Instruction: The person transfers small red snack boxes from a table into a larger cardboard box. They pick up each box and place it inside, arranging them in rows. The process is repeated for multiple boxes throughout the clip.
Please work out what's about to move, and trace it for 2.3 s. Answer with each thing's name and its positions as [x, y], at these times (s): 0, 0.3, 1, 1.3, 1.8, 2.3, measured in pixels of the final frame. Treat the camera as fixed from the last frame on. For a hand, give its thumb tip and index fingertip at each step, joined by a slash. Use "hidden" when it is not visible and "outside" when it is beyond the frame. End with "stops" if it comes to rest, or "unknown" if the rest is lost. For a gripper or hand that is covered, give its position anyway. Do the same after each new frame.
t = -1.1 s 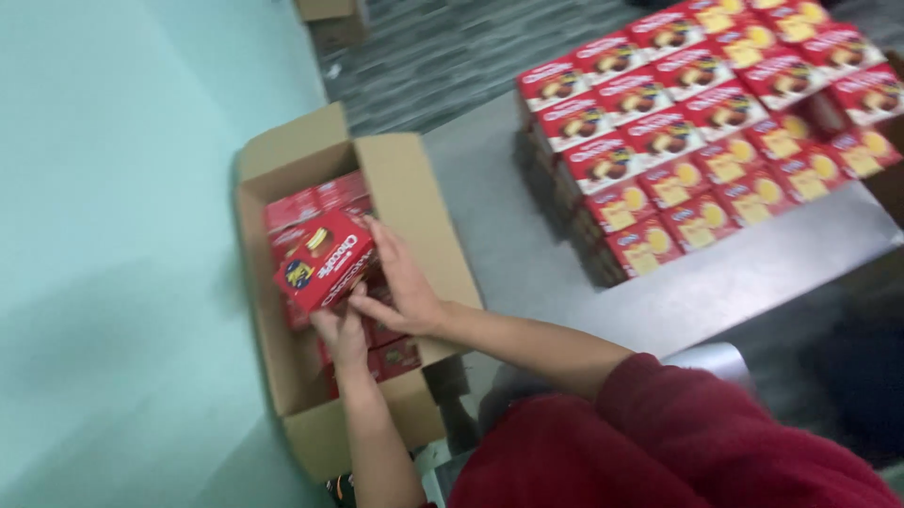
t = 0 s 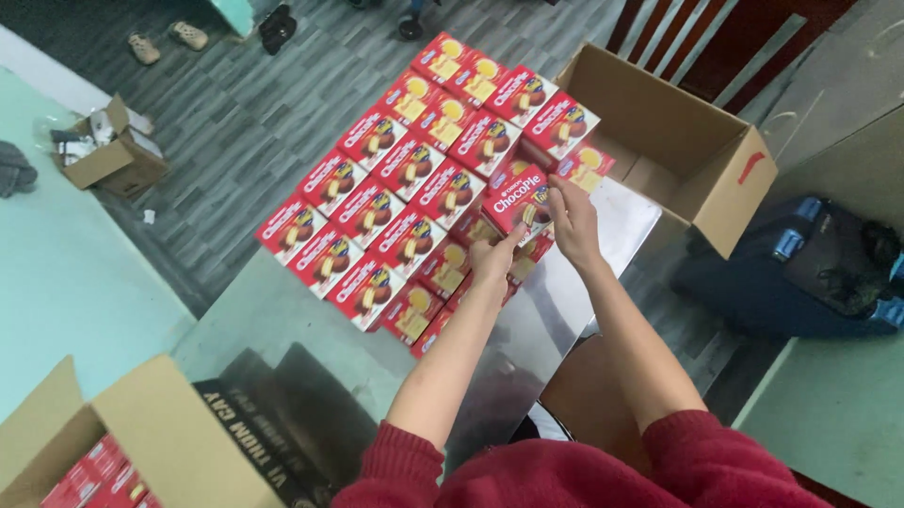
red ChocoPie snack box: [518, 202] [527, 176] [522, 167] [523, 171] [497, 199] hidden
left hand: [530, 225]/[509, 235] [532, 196]/[513, 214] [529, 194]/[525, 212] [545, 204]/[523, 206] [369, 343]/[346, 323] outside
right hand: [551, 191]/[548, 175] [569, 134]/[583, 114] [546, 129]/[561, 111] [536, 134]/[561, 98] [358, 285]/[341, 235] outside

